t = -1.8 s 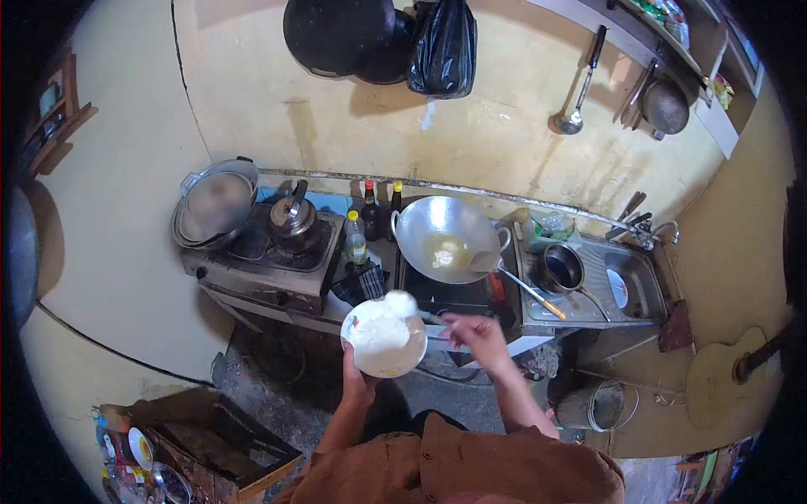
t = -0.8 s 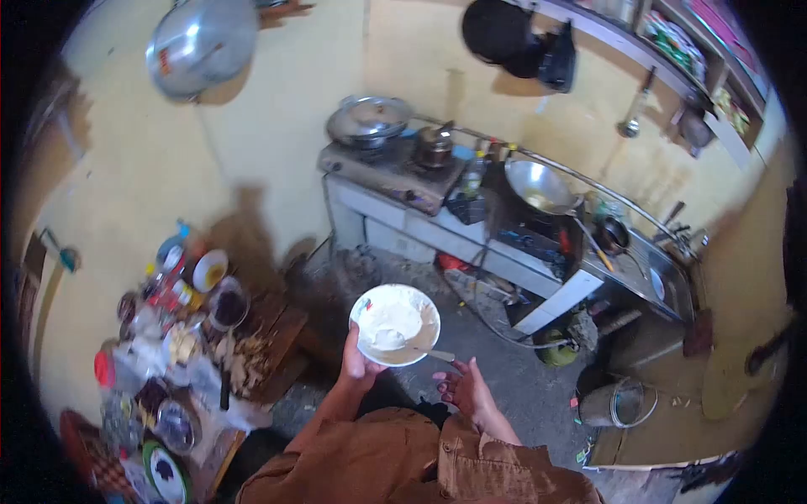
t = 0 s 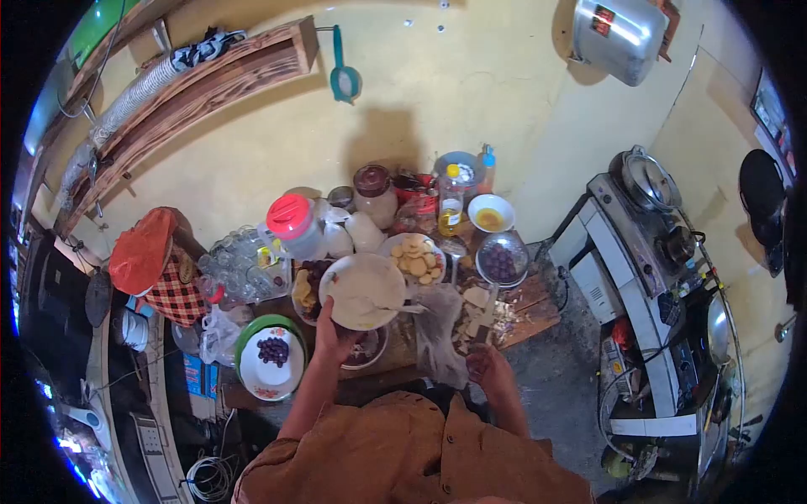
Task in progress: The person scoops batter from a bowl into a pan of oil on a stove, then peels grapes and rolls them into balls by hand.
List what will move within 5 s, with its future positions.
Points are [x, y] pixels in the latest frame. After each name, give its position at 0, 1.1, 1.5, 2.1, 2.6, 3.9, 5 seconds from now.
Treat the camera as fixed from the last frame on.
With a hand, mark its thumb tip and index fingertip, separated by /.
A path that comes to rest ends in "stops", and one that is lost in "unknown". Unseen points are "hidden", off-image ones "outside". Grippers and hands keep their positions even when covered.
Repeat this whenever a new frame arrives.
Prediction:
white batter bowl: [362, 292] [276, 205] [281, 200] stops
metal spoon: [388, 307] [293, 206] stops
steel mixing bowl: [363, 345] [363, 345] [363, 345] [364, 333] [368, 332] stops
left hand: [328, 295]/[349, 289] [253, 213]/[258, 214] [257, 213]/[259, 222] [338, 344]/[330, 331] [347, 348]/[346, 341] [360, 326]/[355, 315] [376, 330]/[373, 328]
right hand: [492, 347]/[477, 347] [473, 321]/[468, 318] [448, 320]/[442, 317] [365, 346]/[359, 337] [375, 349]/[376, 347] [373, 327]/[370, 320] [383, 331]/[383, 326]

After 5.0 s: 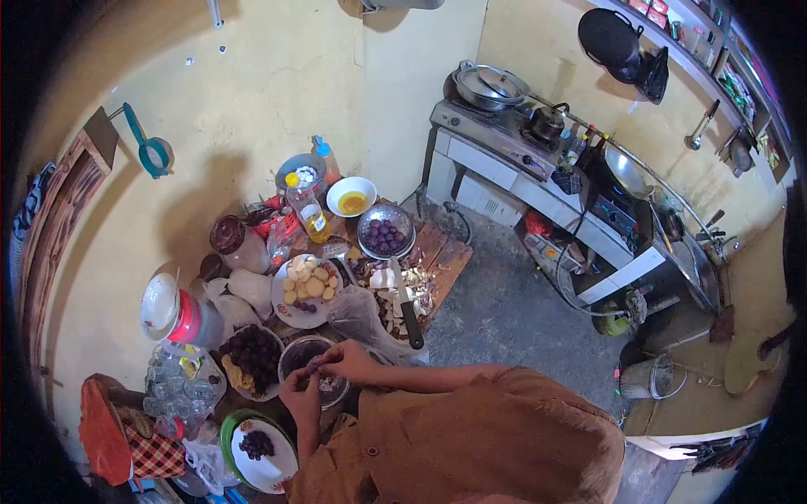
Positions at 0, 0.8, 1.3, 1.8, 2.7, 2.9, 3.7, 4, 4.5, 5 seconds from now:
small purple dough piece: [311, 369] [300, 365] [302, 374] [304, 376] [303, 374] [300, 374] [300, 371] [295, 372] [294, 372] [303, 368]
left hand: [314, 373]/[311, 372] [300, 377]/[294, 372] [304, 382]/[299, 373] [305, 384]/[298, 378] [299, 379]/[295, 371] [299, 382]/[288, 372] [297, 380]/[293, 373] [293, 381]/[287, 372] [287, 380]/[285, 371] [281, 379]/[286, 373]
right hand: [321, 370]/[318, 364] [308, 361]/[300, 357] [310, 368]/[306, 366] [310, 371]/[308, 373] [310, 368]/[301, 369] [309, 366]/[301, 365] [305, 370]/[298, 364] stops

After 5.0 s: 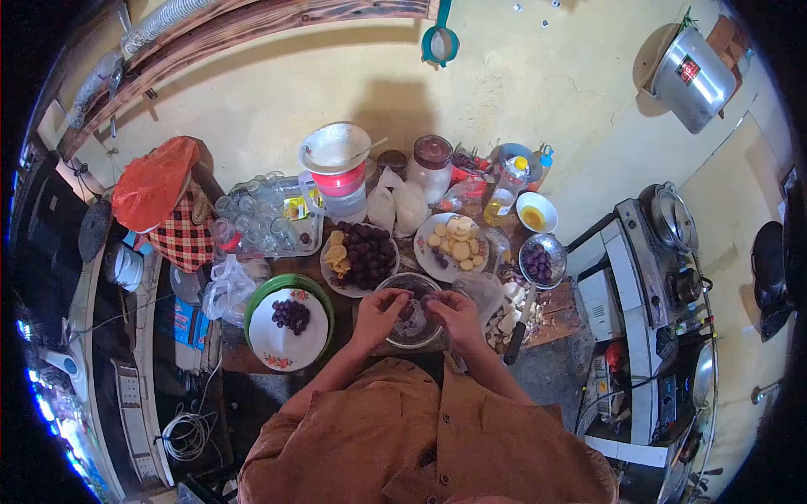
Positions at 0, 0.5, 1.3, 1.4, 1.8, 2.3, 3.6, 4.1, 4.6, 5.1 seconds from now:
small purple dough piece: [427, 302] [425, 302] [421, 297] [421, 298] [422, 302] [421, 298] [429, 302] [430, 298] [424, 290] [409, 303]
left hand: [404, 295]/[410, 294] [414, 304]/[417, 300] [413, 302]/[413, 296] [411, 300]/[411, 294] [415, 304]/[415, 298] [415, 305]/[415, 293] [419, 307]/[418, 295] [421, 304]/[424, 294] [410, 289]/[416, 274] [387, 259]/[407, 266]
right hand: [432, 301]/[431, 292] [424, 308]/[422, 298] [430, 301]/[429, 289] [431, 302]/[428, 292] [427, 308]/[424, 300] [427, 307]/[425, 295] [435, 309]/[431, 295] [436, 302]/[432, 293] [437, 296]/[434, 285] [418, 314]/[410, 301]

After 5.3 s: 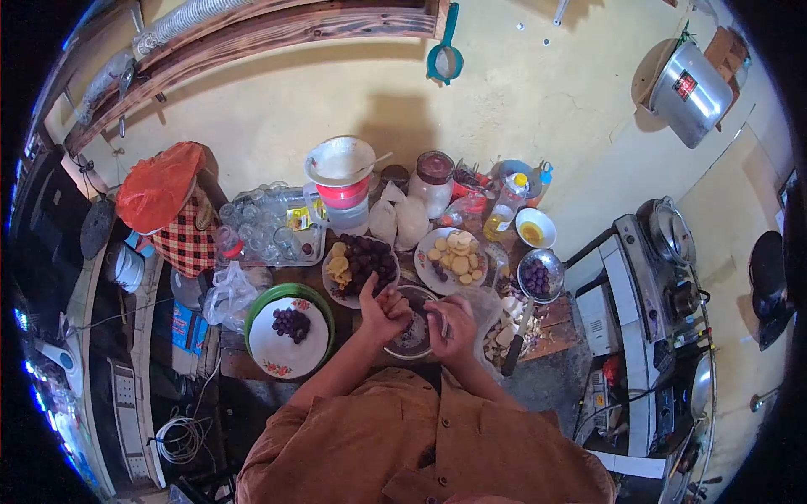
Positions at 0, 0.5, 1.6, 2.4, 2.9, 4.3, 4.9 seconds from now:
left hand: [375, 274]/[391, 286] [384, 278]/[405, 282] [381, 275]/[419, 270] unknown
right hand: [432, 316]/[431, 305] [433, 319]/[433, 309] [415, 325]/[412, 312] [415, 324]/[411, 312] [415, 322]/[412, 302] [421, 302]/[454, 255] [421, 319]/[449, 259]

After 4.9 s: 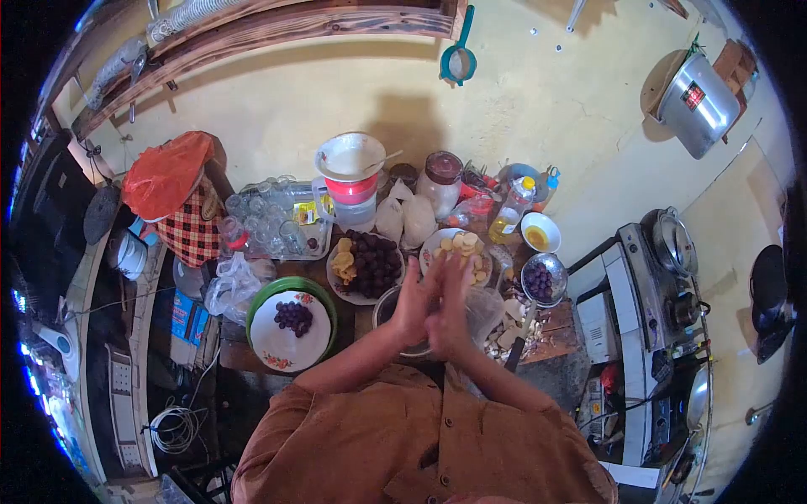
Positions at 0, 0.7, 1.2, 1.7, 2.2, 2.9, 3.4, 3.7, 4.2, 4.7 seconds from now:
left hand: [415, 256]/[452, 256] [398, 288]/[460, 259] [385, 291]/[440, 236] [419, 341]/[450, 255] [383, 293]/[423, 235] [377, 263]/[434, 255] [398, 261]/[464, 278] [391, 258]/[459, 271] [367, 268]/[426, 247] [403, 302]/[451, 264]
right hand: [428, 315]/[458, 257] [465, 302]/[510, 240] [435, 327]/[462, 255] [478, 301]/[493, 243] [450, 360]/[433, 267] [393, 352]/[413, 270] [410, 305]/[450, 238] [405, 302]/[434, 239] [393, 367]/[407, 273] [426, 319]/[469, 244]

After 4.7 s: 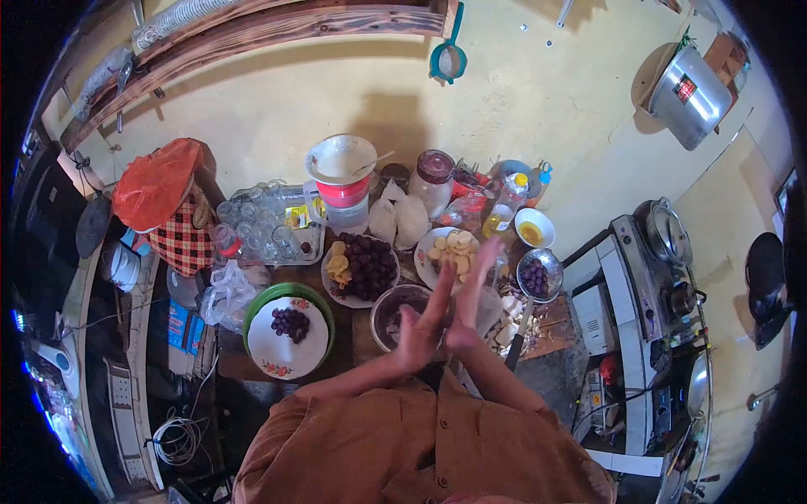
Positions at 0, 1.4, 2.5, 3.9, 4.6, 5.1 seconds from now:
left hand: [402, 308]/[448, 266] [403, 310]/[445, 257] [408, 269]/[465, 272] [396, 310]/[435, 255] [394, 289]/[433, 259] [379, 279]/[433, 269]
right hand: [427, 324]/[467, 246] [457, 308]/[476, 248] [408, 359]/[419, 267] [425, 345]/[463, 271] [430, 363]/[450, 282] [412, 343]/[428, 259]

